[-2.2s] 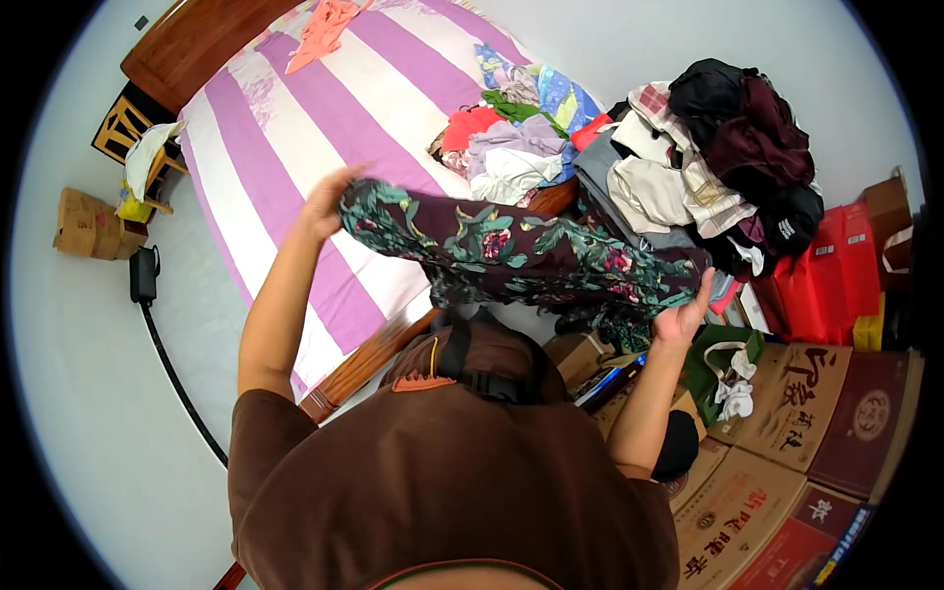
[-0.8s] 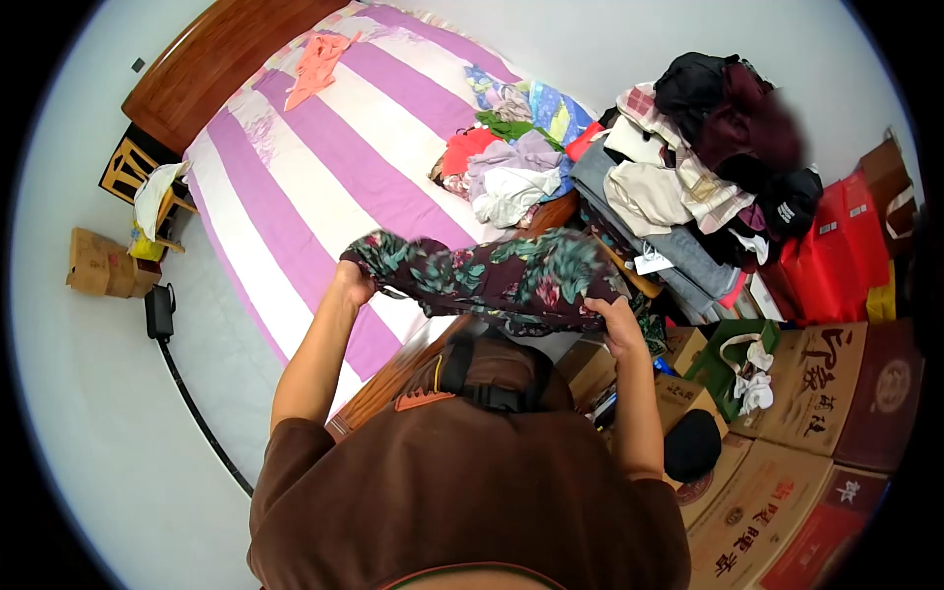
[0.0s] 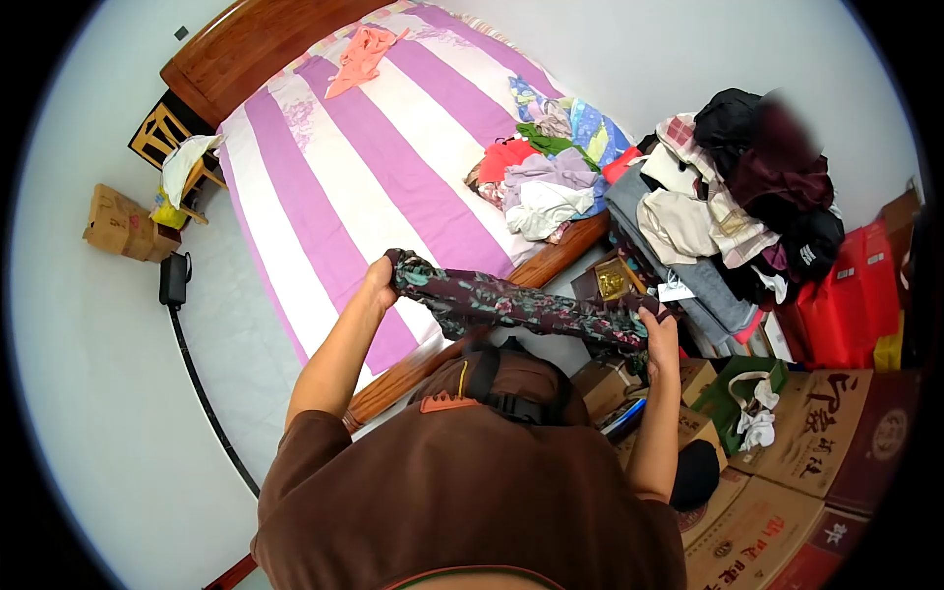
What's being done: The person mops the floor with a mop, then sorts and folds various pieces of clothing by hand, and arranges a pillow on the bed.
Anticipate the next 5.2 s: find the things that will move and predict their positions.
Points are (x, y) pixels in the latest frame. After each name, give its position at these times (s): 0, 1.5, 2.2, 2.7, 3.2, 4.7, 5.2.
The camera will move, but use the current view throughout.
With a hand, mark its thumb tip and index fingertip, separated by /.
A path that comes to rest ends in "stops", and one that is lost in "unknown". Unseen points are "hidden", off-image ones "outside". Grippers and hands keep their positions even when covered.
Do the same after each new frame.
dark floral garment: (519, 307) (513, 284) (529, 266) (561, 289) (639, 284) (613, 253) (619, 224)
left hand: (401, 253)/(413, 253) (426, 219)/(417, 234) (554, 303)/(537, 315) (532, 307)/(528, 246) (542, 303)/(554, 296) (600, 279)/(595, 250) (607, 216)/(620, 220)
right hand: (642, 309)/(638, 301) (637, 293)/(646, 288) (548, 294)/(561, 266) (594, 306)/(592, 280) (721, 268)/(726, 236) (686, 264)/(660, 251) (661, 238)/(643, 231)

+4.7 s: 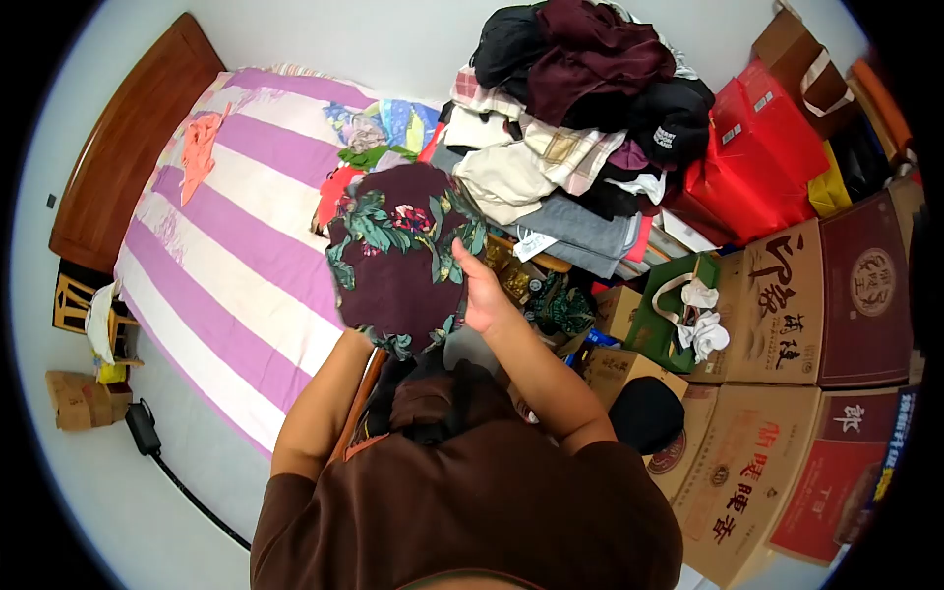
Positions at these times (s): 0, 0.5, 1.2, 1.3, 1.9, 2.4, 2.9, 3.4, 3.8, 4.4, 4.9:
dark floral garment: (403, 258) (397, 231) (579, 33) (578, 30) (566, 56) stops
white and lilac clothes: (377, 201) (377, 201) (377, 201) (377, 201) (377, 201) (377, 201) (375, 212) (339, 137) outside (606, 41) (609, 50)
left hand: (408, 287)/(402, 256) (366, 232)/(389, 225) (327, 212)/(341, 214) (318, 213)/(331, 216) (320, 234)/(329, 239) (326, 286)/(336, 290) (337, 283)/(345, 286) (321, 260)/(330, 261) (336, 224)/(346, 226) (348, 229)/(357, 230) (333, 248)/(342, 252)
right hand: (456, 241)/(426, 240) (438, 220)/(421, 222) (635, 19)/(672, 22) (593, 30)/(621, 24) outside (381, 196)/(361, 170) (375, 216)/(373, 208) (355, 125)/(358, 116) outside (575, 15)/(589, 2) (370, 154)/(373, 128)

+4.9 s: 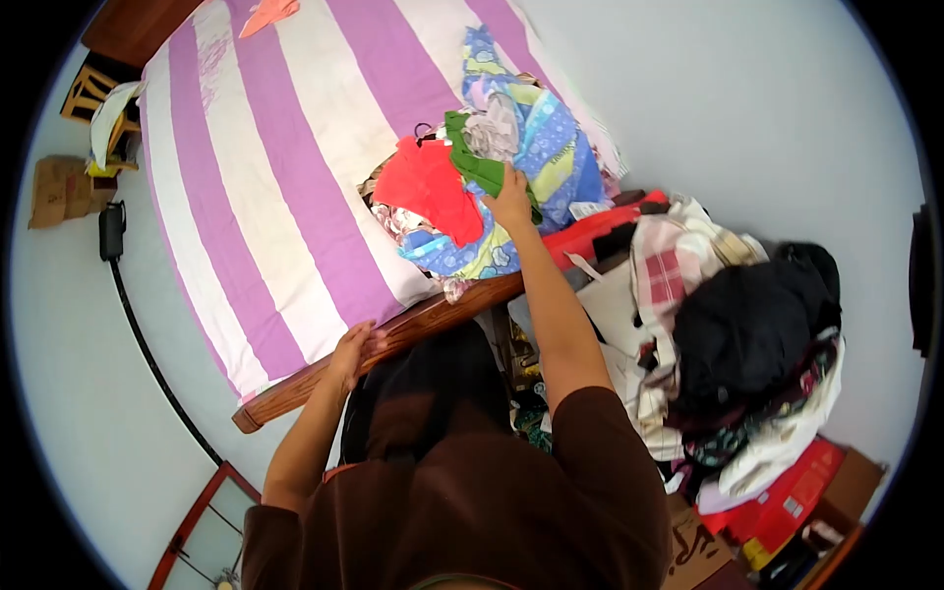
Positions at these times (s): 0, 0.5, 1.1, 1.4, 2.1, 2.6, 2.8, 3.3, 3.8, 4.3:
green and pale grey clothes: (484, 147) (482, 145) (379, 341) (352, 410) (422, 428) (815, 533) (789, 451) (779, 464) stops
left hand: (365, 326)/(375, 324) (368, 359)/(376, 359) (383, 326)/(361, 286) (379, 333)/(365, 296) (406, 417)/(434, 396) (462, 385)/(473, 379) (455, 366)/(463, 365) (388, 327)/(398, 326) (343, 363)/(352, 361) (355, 359)/(362, 356)
right hand: (484, 198)/(511, 160) (483, 179)/(489, 167) (370, 371)/(367, 361) (352, 489)/(338, 452) (447, 453)/(449, 414) (812, 555)/(825, 533) (799, 467)/(807, 484) (576, 312)/(598, 285) (441, 227)/(473, 207) (420, 249)/(419, 235)

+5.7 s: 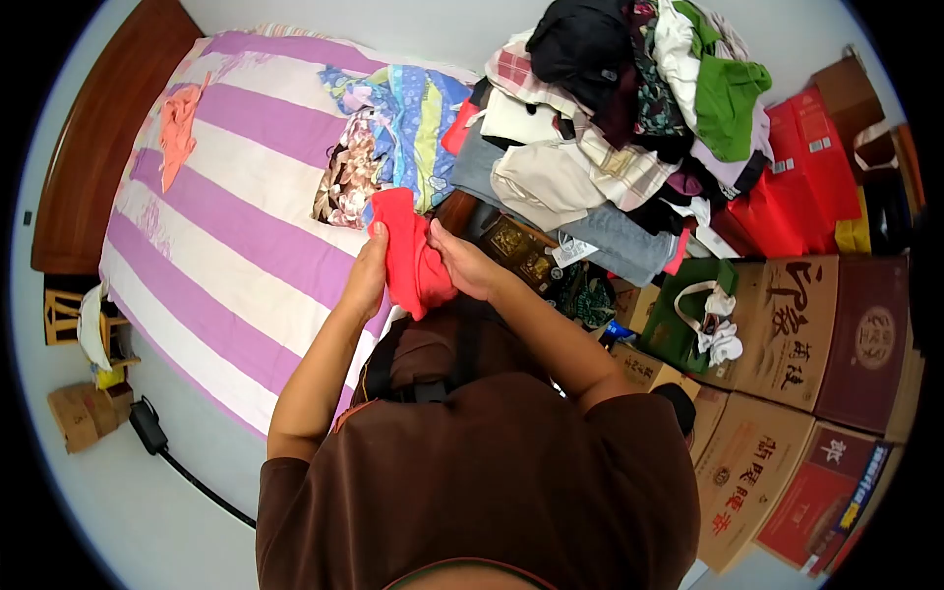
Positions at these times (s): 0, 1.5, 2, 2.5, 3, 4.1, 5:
red garment: (410, 254) (603, 104) (665, 55) (679, 75) stops
blue patterned cloth: (413, 130) (413, 130) (413, 130) (413, 130) (409, 116) (353, 258) (503, 350)
left hand: (377, 221)/(405, 226) outside (442, 153)/(443, 152) (344, 288)/(351, 292) (380, 345)/(387, 350) (318, 293)/(333, 290) (408, 337)/(397, 316)
right hand: (431, 225)/(404, 228) (771, 106)/(767, 106) (657, 27)/(671, 10) (389, 142)/(401, 126) (392, 148)/(402, 120) (347, 338)/(342, 329) (551, 366)/(528, 347)

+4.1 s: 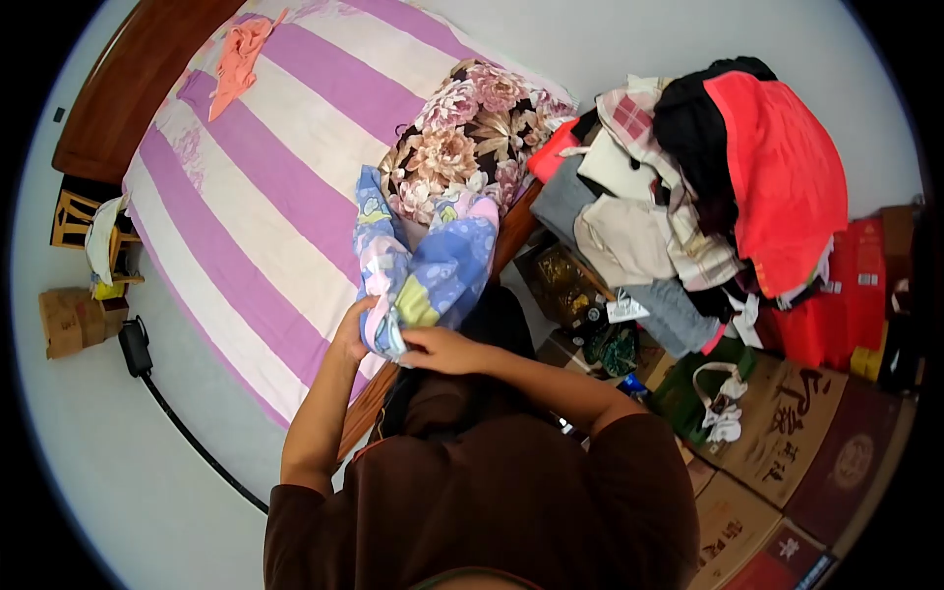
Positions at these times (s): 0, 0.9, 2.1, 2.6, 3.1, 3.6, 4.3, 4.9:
blue patterned cloth: (425, 273) (560, 408) (625, 426) (877, 256) (814, 200) (817, 189) stops
left hand: (375, 298)/(389, 296) (471, 376)/(466, 354) (633, 440)/(630, 422) (476, 345)/(494, 340) (375, 311)/(392, 308) (391, 266)/(404, 265) (398, 300)/(406, 305) (406, 296)/(415, 301)
right hand: (405, 361)/(399, 348) (600, 435)/(583, 411) (658, 470)/(661, 442) (909, 333)/(909, 307) (801, 210)/(809, 196) (704, 116)/(724, 98) (496, 182)/(525, 195) (509, 158)/(508, 167)

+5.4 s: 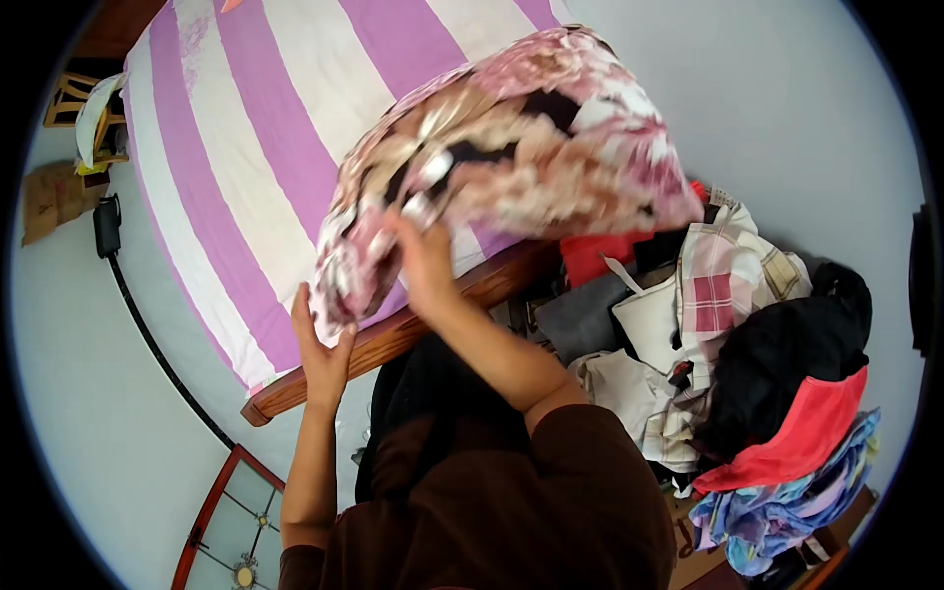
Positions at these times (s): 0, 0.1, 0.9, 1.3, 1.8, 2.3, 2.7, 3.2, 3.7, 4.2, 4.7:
floral pillow: (494, 170) (469, 205) (392, 287) (393, 290) (389, 296) (387, 347) (424, 434) (452, 533) (447, 582) outside (546, 583)
black hair tie: (431, 101) (431, 101) (431, 101) (431, 101) (428, 187) (448, 311) (469, 419) (492, 526) outside outside outside
left hand: (351, 323)/(303, 285) (346, 342)/(304, 297) (348, 362)/(352, 342) (360, 356)/(365, 342) (359, 363)/(365, 350) (342, 393)/(350, 385) (341, 442)/(348, 427) (390, 554)/(394, 539) outside outside (507, 565)/(529, 569)
right hand: (392, 213)/(380, 220) (337, 327)/(337, 337) (415, 148)/(420, 133) (426, 131)/(424, 105) (421, 207)/(421, 200) (399, 379)/(406, 347) (419, 440)/(441, 427) (459, 523)/(482, 527) (445, 587)/(454, 589) outside outside

